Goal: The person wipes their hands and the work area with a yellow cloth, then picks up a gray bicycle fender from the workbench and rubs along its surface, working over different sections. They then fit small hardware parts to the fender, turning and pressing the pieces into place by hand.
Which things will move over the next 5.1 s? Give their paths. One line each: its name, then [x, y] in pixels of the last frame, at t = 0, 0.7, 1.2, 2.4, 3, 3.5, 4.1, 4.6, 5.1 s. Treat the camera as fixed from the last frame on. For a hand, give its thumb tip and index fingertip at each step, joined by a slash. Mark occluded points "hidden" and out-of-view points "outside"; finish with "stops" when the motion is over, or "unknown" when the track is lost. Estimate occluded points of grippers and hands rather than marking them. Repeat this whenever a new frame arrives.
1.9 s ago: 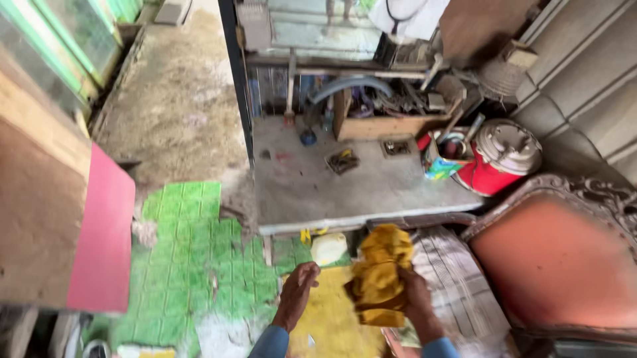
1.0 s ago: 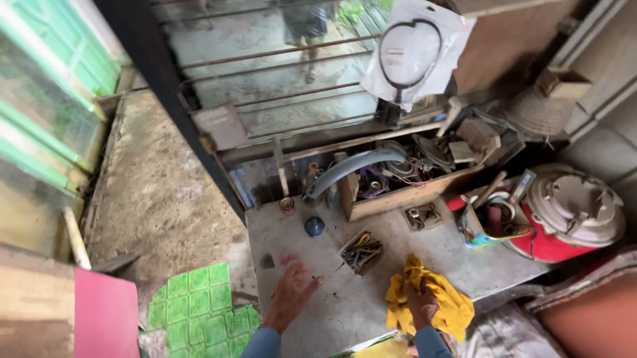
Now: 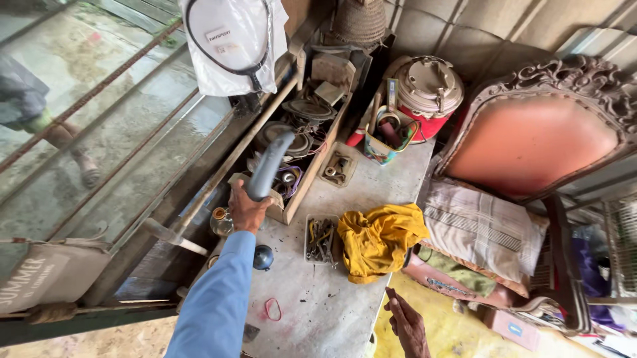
gray bicycle fender: [265, 171] [297, 298] outside outside outside outside outside outside [367, 355]
small brown piece of sandpaper: [390, 293] [383, 296] hidden outside outside outside outside outside hidden
left hand: [279, 196]/[241, 174] [284, 324]/[273, 298] outside outside outside outside outside outside outside
right hand: [390, 294]/[385, 282] [381, 305]/[378, 288] [332, 346]/[332, 327] outside outside/[333, 350] outside/[334, 356] outside outside [391, 336]/[387, 337]

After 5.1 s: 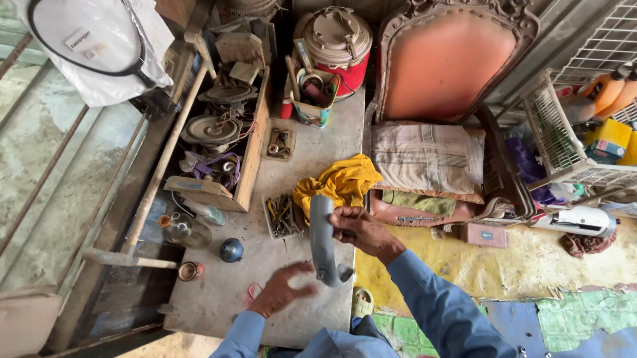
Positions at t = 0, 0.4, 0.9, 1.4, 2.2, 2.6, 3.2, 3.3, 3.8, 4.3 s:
gray bicycle fender: [321, 239] [309, 235] [317, 241] [310, 260] [318, 261] [319, 260] [316, 260] [317, 261] [313, 259] [312, 267]
left hand: [321, 295]/[316, 268] [323, 269]/[317, 246] [326, 263]/[319, 252] [323, 265]/[312, 257] [332, 269]/[321, 253] [332, 274]/[320, 260] [333, 277]/[328, 271] stops
right hand: [334, 216]/[333, 219] [330, 219]/[328, 222] [346, 226]/[329, 206] [339, 242]/[319, 218] [351, 242]/[333, 223] [356, 241]/[339, 215] [353, 248]/[331, 224] [358, 239]/[341, 211] [354, 258]/[327, 235] [362, 246]/[345, 216]

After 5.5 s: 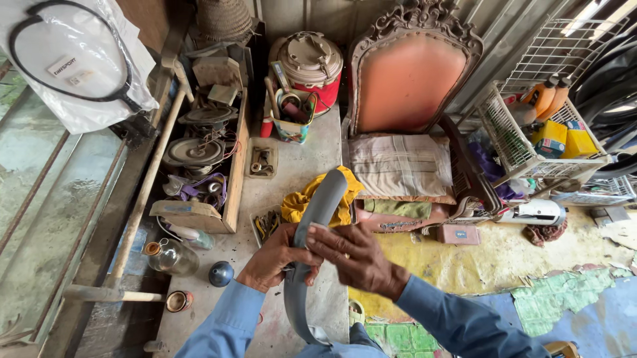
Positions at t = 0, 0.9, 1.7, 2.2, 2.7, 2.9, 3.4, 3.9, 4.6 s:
gray bicycle fender: [301, 253] [313, 254] [316, 257] [303, 269] [306, 271] [310, 271] [316, 269] [298, 288] [338, 280]
left hand: [317, 258]/[319, 249] [330, 267]/[327, 258] [330, 266]/[320, 248] [324, 265]/[317, 250] [326, 268]/[320, 250] [330, 269]/[321, 254] [333, 272]/[324, 256] [314, 304]/[310, 298] [357, 285]/[355, 275]
right hand: [351, 235]/[324, 217] [356, 230]/[340, 203] [356, 243]/[333, 223] [359, 235]/[339, 212] [357, 251]/[334, 229] [363, 240]/[346, 215] [358, 253]/[332, 240] [347, 258]/[332, 231] [387, 246]/[376, 219]

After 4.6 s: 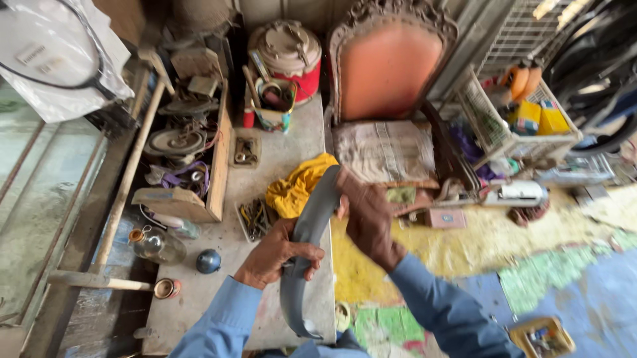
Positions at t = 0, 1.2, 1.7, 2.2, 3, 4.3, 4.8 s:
gray bicycle fender: [301, 249] [296, 209] [295, 222] [291, 224] [305, 216] [284, 223] [280, 220]
left hand: [318, 252]/[317, 244] [313, 218]/[312, 212] [313, 220]/[306, 206] [308, 218]/[300, 205] [321, 226]/[319, 219] [296, 206]/[299, 209] [295, 206]/[301, 205]
right hand: [348, 216]/[334, 190] [332, 203]/[312, 180] [336, 194]/[319, 165] [333, 201]/[307, 180] [357, 160]/[356, 144] [335, 199]/[315, 173] [327, 211]/[312, 185]

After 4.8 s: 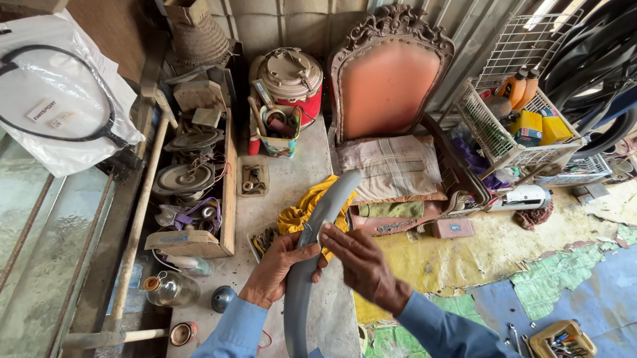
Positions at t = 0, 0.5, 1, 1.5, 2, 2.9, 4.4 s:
gray bicycle fender: [302, 263] [306, 263] [310, 263] [314, 261] [306, 268] [315, 270] [309, 280]
left hand: [317, 247]/[322, 243] [324, 253]/[326, 248] [330, 265]/[326, 257] [334, 264]/[318, 253] [325, 265]/[316, 252] [334, 272]/[318, 258] [322, 291]/[320, 287]
right hand: [349, 249]/[333, 224] [351, 240]/[331, 220] [353, 239]/[332, 222] [358, 243]/[328, 232] [364, 241]/[338, 221] [366, 233]/[345, 217] [362, 253]/[348, 230]

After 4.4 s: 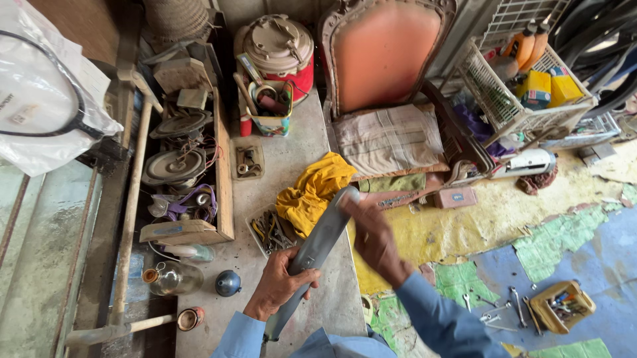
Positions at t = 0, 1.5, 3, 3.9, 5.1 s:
gray bicycle fender: [304, 262] [300, 264] [311, 277] [317, 278] [309, 288]
left hand: [318, 272]/[316, 267] [308, 263]/[307, 259] [324, 286]/[322, 281] [332, 291]/[323, 287] [322, 293]/[309, 276]
right hand: [357, 231]/[341, 210] [347, 250]/[328, 228] [367, 238]/[366, 215] [362, 245]/[344, 224] [367, 249]/[344, 225]

